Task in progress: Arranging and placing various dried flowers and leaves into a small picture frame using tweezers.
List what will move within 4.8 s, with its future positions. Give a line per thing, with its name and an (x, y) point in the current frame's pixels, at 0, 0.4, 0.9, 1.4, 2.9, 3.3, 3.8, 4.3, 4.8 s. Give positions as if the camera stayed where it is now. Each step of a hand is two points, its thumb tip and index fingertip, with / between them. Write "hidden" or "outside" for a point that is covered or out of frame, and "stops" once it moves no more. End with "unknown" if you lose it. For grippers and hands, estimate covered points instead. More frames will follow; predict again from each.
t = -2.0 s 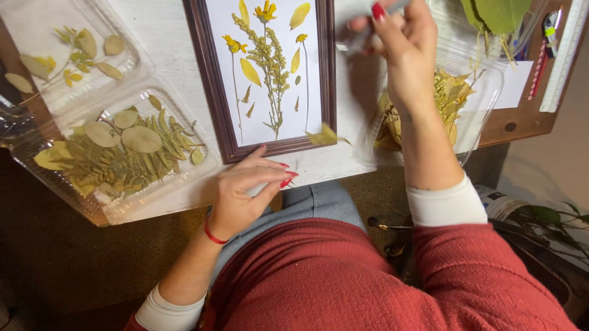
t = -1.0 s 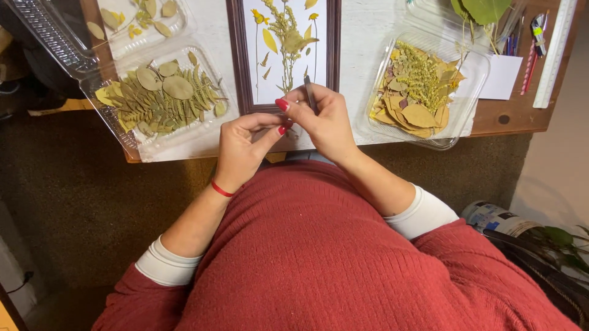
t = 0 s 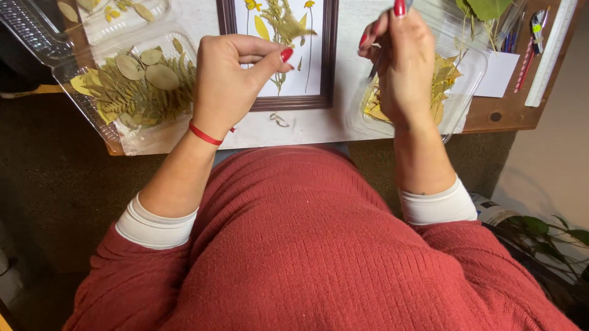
metal tweezers: (379, 61) (374, 31) (375, 90) (344, 118) (390, 61) (363, 60) (352, 120) (358, 128) (377, 57)
dried leafy sprig with long thin stem: (293, 28) (308, 64) (309, 67) (312, 81) (302, 75) (307, 77) (310, 81) (314, 82) (315, 84)
left hand: (281, 54)/(284, 51) (286, 74)/(288, 69) (285, 77)/(290, 74) (289, 85)/(293, 81) (283, 79)/(283, 73) (285, 80)/(288, 75) (284, 82)/(288, 79) (286, 83)/(291, 78) (290, 87)/(292, 83)
right hand: (401, 13)/(375, 38) outside/(399, 5) (346, 64)/(355, 56) (330, 77)/(323, 75) (345, 77)/(348, 66) (324, 67)/(321, 56) (313, 93)/(316, 89) (319, 93)/(324, 89) (332, 60)/(336, 57)

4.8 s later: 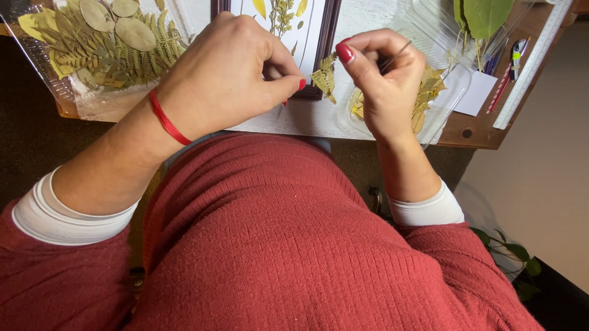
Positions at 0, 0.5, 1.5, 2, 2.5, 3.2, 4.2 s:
metal tweezers: (394, 57) (367, 64) (343, 92) (348, 82) (337, 70) (315, 68) (364, 84)
dried leafy sprig with long thin stem: (324, 77) (322, 72) (306, 109) (300, 114) (296, 125) (291, 128) (312, 84)
small pointed olive leaf piece: hidden hidden (310, 87) (320, 71) (311, 71) hidden hidden
left hand: (296, 76)/(298, 72) (295, 74)/(295, 71) (286, 114)/(283, 119) (272, 112)/(276, 120) (274, 119)/(275, 115) (272, 118)/(269, 119) (295, 72)/(298, 67)
right hand: (344, 51)/(348, 48) (312, 88)/(329, 40) (308, 98)/(310, 103) (315, 85)/(317, 87) (314, 78)/(316, 80) (302, 82)/(313, 84) (323, 93)/(320, 88)

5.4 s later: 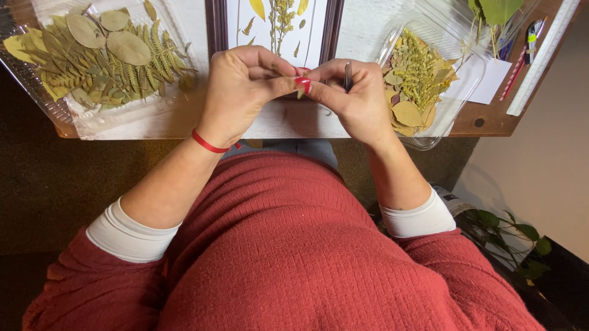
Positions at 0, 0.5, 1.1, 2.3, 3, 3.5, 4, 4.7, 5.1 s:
metal tweezers: (348, 76) (343, 74) (312, 60) (329, 63) (321, 74) (316, 99) (313, 122) stops
dried leafy sprig with long thin stem: (301, 87) (271, 62) (245, 69) (248, 86) (296, 128) (293, 128) (283, 139) (277, 158) (276, 159)
small pointed olive leaf piece: hidden (306, 70) (292, 68) (291, 62) (287, 73) (280, 73) (284, 79) (290, 70) (289, 69)
left hand: (292, 81)/(292, 73) (283, 71)/(279, 63) (247, 100)/(246, 87) (246, 110)/(244, 99) (277, 114)/(274, 115) (276, 113)/(273, 116) (268, 125)/(264, 126) (254, 143)/(250, 147) (253, 146)/(249, 148)
right hand: (306, 87)/(307, 83) (305, 78)/(307, 76) (295, 75)/(306, 75) (302, 71)/(300, 71) (300, 80)/(301, 81) (336, 78)/(334, 95) (293, 119)/(321, 113) (299, 119)/(315, 108) (294, 114)/(315, 108)

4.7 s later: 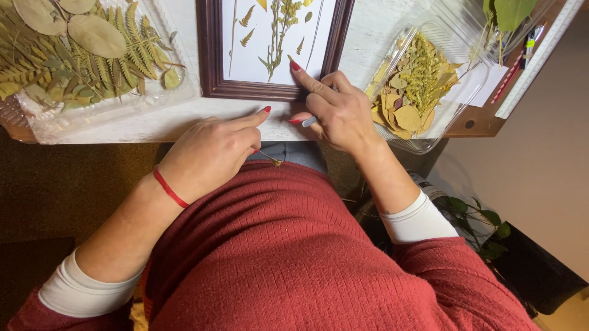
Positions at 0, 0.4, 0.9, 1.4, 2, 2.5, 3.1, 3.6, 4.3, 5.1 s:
metal tweezers: (310, 121) (311, 122) (329, 112) (316, 117) (318, 119) (323, 101) (330, 104) (336, 109) (368, 93) (414, 70)
dried leafy sprig with long thin stem: (275, 162) (274, 163) (274, 164) (273, 164) (273, 166) (273, 165) (270, 164) (273, 164) (258, 73) outside
small pointed olive leaf piece: (294, 64) (293, 63) (292, 64) (294, 61) (294, 63) (311, 68) stops
left hand: (251, 145)/(247, 149) (249, 147)/(245, 150) (248, 148)/(245, 151) (248, 148)/(247, 152) (246, 149)/(245, 152) (247, 149)/(244, 152) (245, 148)/(242, 152) (247, 150)/(246, 153) (253, 100)/(255, 91) (300, 48)/(301, 42)
right hand: (299, 118)/(318, 108) (295, 114)/(317, 108) (305, 104)/(332, 102) (302, 110)/(320, 103) (297, 114)/(320, 107) (307, 90)/(331, 91) (320, 96)/(339, 89) (317, 101)/(344, 91) (421, 66)/(420, 61) (371, 75)/(367, 73)

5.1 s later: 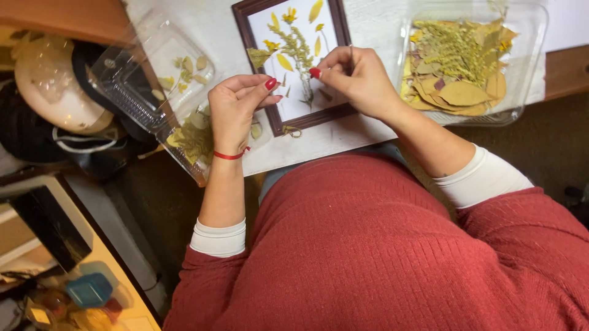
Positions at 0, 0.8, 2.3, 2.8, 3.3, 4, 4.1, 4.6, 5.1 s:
metal tweezers: (352, 58) (322, 71) (257, 98) (233, 132) (233, 126) (237, 103) (233, 106) (233, 107) (224, 95)
dried leafy sprig with long thin stem: (259, 59) (232, 84) hidden hidden hidden hidden hidden hidden hidden
left hand: (266, 83)/(268, 80) (206, 79)/(208, 77) unknown
right hand: (319, 76)/(320, 77) (296, 85)/(295, 94) (244, 114)/(249, 111) (230, 142)/(233, 134) (225, 139)/(227, 135) (235, 113)/(233, 107) (231, 115)/(229, 108) (231, 115)/(236, 109) (223, 121)/(225, 114)

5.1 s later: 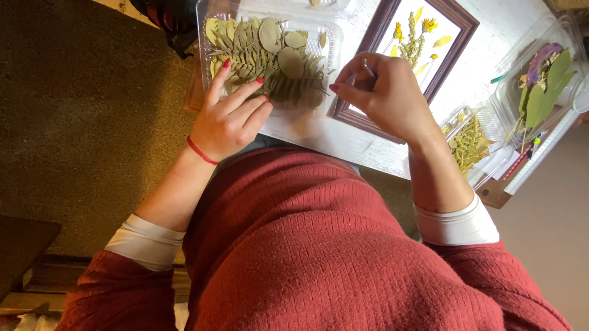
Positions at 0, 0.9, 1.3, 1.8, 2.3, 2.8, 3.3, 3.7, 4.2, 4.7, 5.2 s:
metal tweezers: (368, 70) (341, 66) (332, 72) (350, 68) (348, 57) (351, 44) (332, 78) (341, 64) (365, 47) (370, 40) hidden
pressed fern frond: (281, 81) (281, 81) (281, 81) (276, 81) (275, 77) (275, 77) (275, 77) (278, 77) (291, 70) (301, 54) (372, 43)
left hand: (265, 110)/(265, 106) (261, 105)/(261, 103) (260, 103)/(260, 102) (261, 96)/(261, 91) (239, 75)/(236, 69) (259, 94)/(255, 83) (246, 91)/(241, 83) (243, 89)/(239, 80) (238, 79)/(223, 47) (217, 64)/(203, 44) (335, 61)/(352, 36)
right hand: (338, 89)/(342, 83) (327, 83)/(330, 75) (321, 86)/(328, 82) (328, 90)/(329, 85) (331, 71)/(334, 66) (337, 56)/(328, 43) (320, 77)/(317, 69) (332, 77)/(329, 67) (363, 59)/(354, 47) (370, 50)/(356, 36) (394, 85)/(389, 67)

